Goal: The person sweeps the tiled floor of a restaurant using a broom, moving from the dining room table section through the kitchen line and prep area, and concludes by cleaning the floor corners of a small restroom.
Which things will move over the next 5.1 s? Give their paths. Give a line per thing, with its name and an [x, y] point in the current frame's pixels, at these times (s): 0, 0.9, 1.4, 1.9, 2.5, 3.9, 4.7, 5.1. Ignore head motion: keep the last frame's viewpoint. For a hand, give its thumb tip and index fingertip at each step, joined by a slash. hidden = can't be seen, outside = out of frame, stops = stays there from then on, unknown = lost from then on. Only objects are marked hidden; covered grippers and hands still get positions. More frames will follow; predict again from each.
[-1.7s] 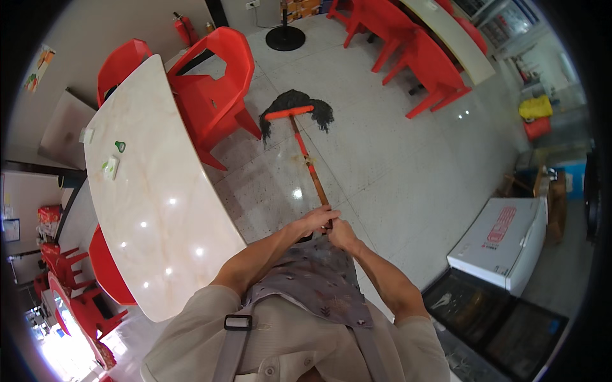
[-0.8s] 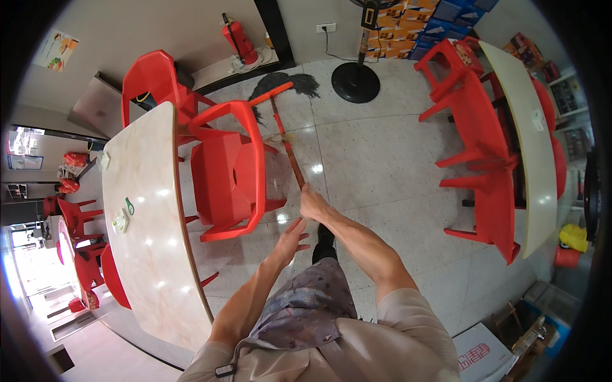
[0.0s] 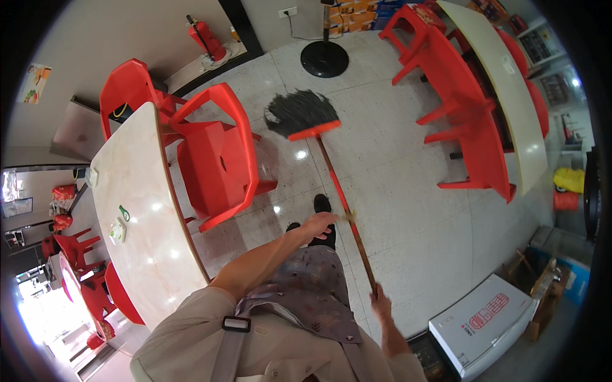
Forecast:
string mop with orange bar and wooden handle: [336, 181] [392, 144] [361, 265] [396, 285] [496, 255] [544, 175] [539, 126] [538, 101]
left hand: [336, 216]/[334, 217] [337, 213]/[335, 213] [348, 282]/[340, 281] [375, 301]/[367, 299] [468, 283]/[462, 282] [543, 207]/[537, 210] [546, 157]/[540, 154] [547, 128]/[543, 130]
right hand: [370, 295]/[378, 283] [387, 226]/[389, 226] [305, 352]/[307, 352] [320, 338]/[319, 336] [464, 278]/[461, 278] [535, 208]/[533, 208] [547, 166]/[545, 160] [546, 133]/[544, 133]

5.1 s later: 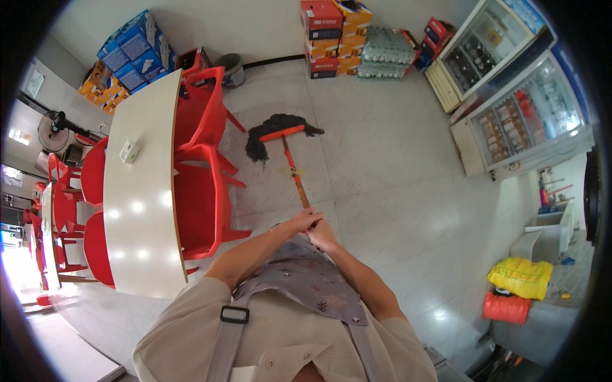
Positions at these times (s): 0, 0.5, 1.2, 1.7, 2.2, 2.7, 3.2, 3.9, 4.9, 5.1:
string mop with orange bar and wooden handle: [290, 159] [279, 98] [299, 87] [361, 173] [391, 156] [434, 93] [437, 128] [406, 228] [495, 206] [503, 203]
left hand: [322, 214]/[318, 218] [313, 131]/[309, 138] [335, 134]/[333, 141] [359, 256]/[349, 259] [379, 222]/[369, 225] [432, 124]/[426, 128] [434, 173]/[425, 176] [343, 239]/[336, 238] [479, 213]/[469, 215] [482, 202]/[474, 203]
right hand: [306, 228]/[308, 226] [298, 146]/[301, 145] [328, 137]/[331, 135] [354, 270]/[355, 269] [367, 232]/[372, 234] [420, 122]/[419, 126] [420, 175]/[421, 181] [324, 235]/[323, 240] [468, 221]/[466, 224] [481, 216]/[479, 219]

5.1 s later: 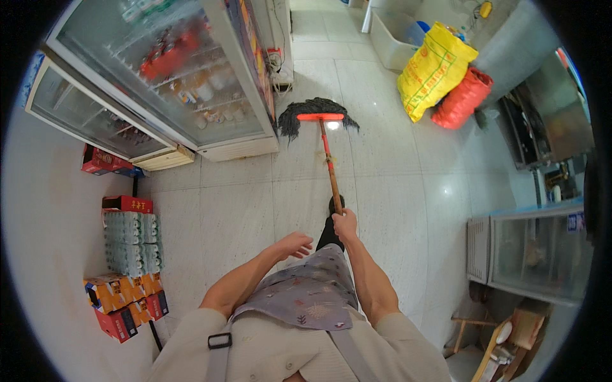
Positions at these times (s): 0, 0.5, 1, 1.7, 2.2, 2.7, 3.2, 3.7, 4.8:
string mop with orange bar and wooden handle: [326, 146] [343, 71] [363, 147] [398, 104] [401, 133] [396, 236] [461, 210] [471, 199] [497, 149]
left hand: [313, 238]/[312, 243] [314, 200]/[314, 208] [368, 209]/[363, 216] [403, 162]/[399, 172] [398, 189]/[393, 202] [353, 281]/[339, 275] [428, 240]/[416, 248] [440, 232]/[425, 237] [495, 181]/[484, 183]
right hand: [335, 215]/[339, 211] [357, 106]/[357, 107] [378, 235]/[378, 237] [395, 163]/[394, 167] [392, 207]/[391, 211] [322, 303]/[318, 304] [428, 243]/[423, 246] [435, 246]/[432, 248] [486, 180]/[484, 181]

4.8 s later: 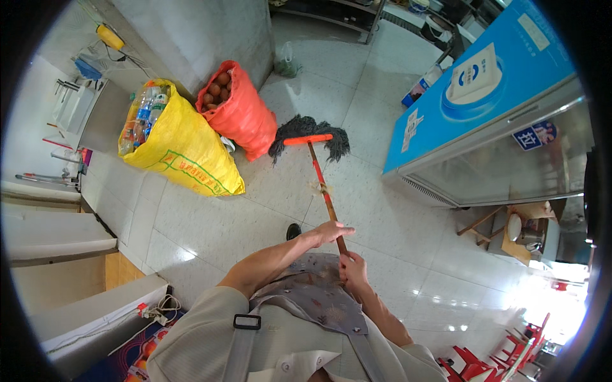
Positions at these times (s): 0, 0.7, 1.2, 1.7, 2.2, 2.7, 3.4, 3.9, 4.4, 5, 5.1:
string mop with orange bar and wooden handle: [318, 172] [340, 73] [341, 36] [316, 8] [297, 11] [301, 27] [318, 24] [364, 67] [394, 57] [409, 13] [409, 11]
left hand: [354, 232]/[346, 237] [359, 122]/[357, 129] [365, 63]/[363, 71] [340, 21]/[340, 28] [329, 28]/[327, 32] [341, 44]/[342, 44] [347, 49]/[346, 51] [367, 101]/[367, 104] [378, 87]/[379, 89] [401, 24]/[402, 28] [399, 17]/[398, 23]
right hand: [342, 257]/[341, 257] [344, 130]/[341, 133] [357, 76]/[356, 77] [334, 33]/[334, 35] [328, 34]/[327, 32] [356, 37]/[351, 36] [354, 41]/[354, 43] [370, 92]/[373, 96] [381, 71]/[382, 73] [399, 22]/[396, 24] [395, 19]/[392, 21]

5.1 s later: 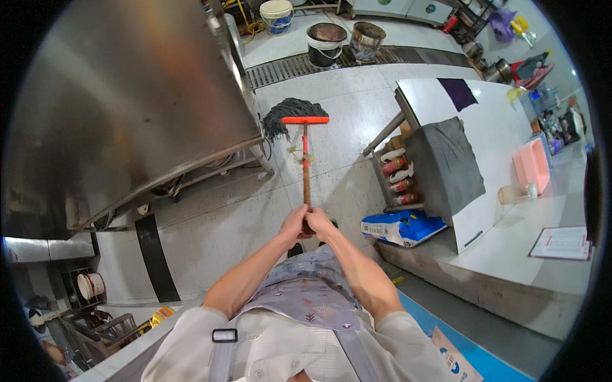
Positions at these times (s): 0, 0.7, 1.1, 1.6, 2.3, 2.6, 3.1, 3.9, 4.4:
string mop with orange bar and wooden handle: [305, 146] [328, 87] [377, 79] [345, 129] [329, 117] [362, 75] [389, 46] [432, 43] [460, 67]
left hand: [307, 210]/[312, 214] [311, 146]/[306, 139] [344, 119]/[343, 115] [290, 191]/[288, 181] [277, 177]/[272, 168] [327, 94]/[319, 93] [361, 46]/[358, 41] [393, 27]/[393, 23] [387, 33]/[384, 34]
right hand: [303, 211]/[299, 215] [307, 125]/[309, 127] [355, 107]/[355, 110] [309, 170]/[310, 172] [287, 156]/[288, 161] [328, 95]/[327, 98] [356, 58]/[353, 60] [406, 42]/[406, 42] [440, 72]/[437, 70]

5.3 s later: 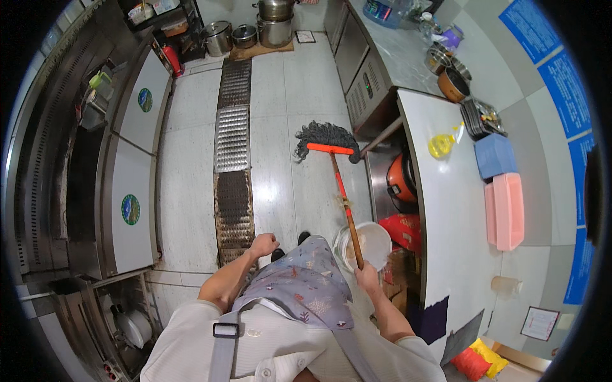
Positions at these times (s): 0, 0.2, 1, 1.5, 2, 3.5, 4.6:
string mop with orange bar and wooden handle: [340, 184] [341, 148] [326, 58] [331, 122] [308, 105] [245, 97] [192, 159]
left hand: [278, 244]/[274, 242] [272, 230]/[268, 230] [306, 153]/[303, 157] [308, 170]/[305, 174] [290, 171]/[287, 175] [234, 161]/[232, 169] [228, 214]/[225, 221]
right hand: [357, 267]/[361, 265] [358, 221]/[363, 220] [345, 101]/[346, 103] [390, 194]/[389, 191] [364, 164]/[365, 161] [237, 144]/[241, 148] [201, 196]/[210, 197]

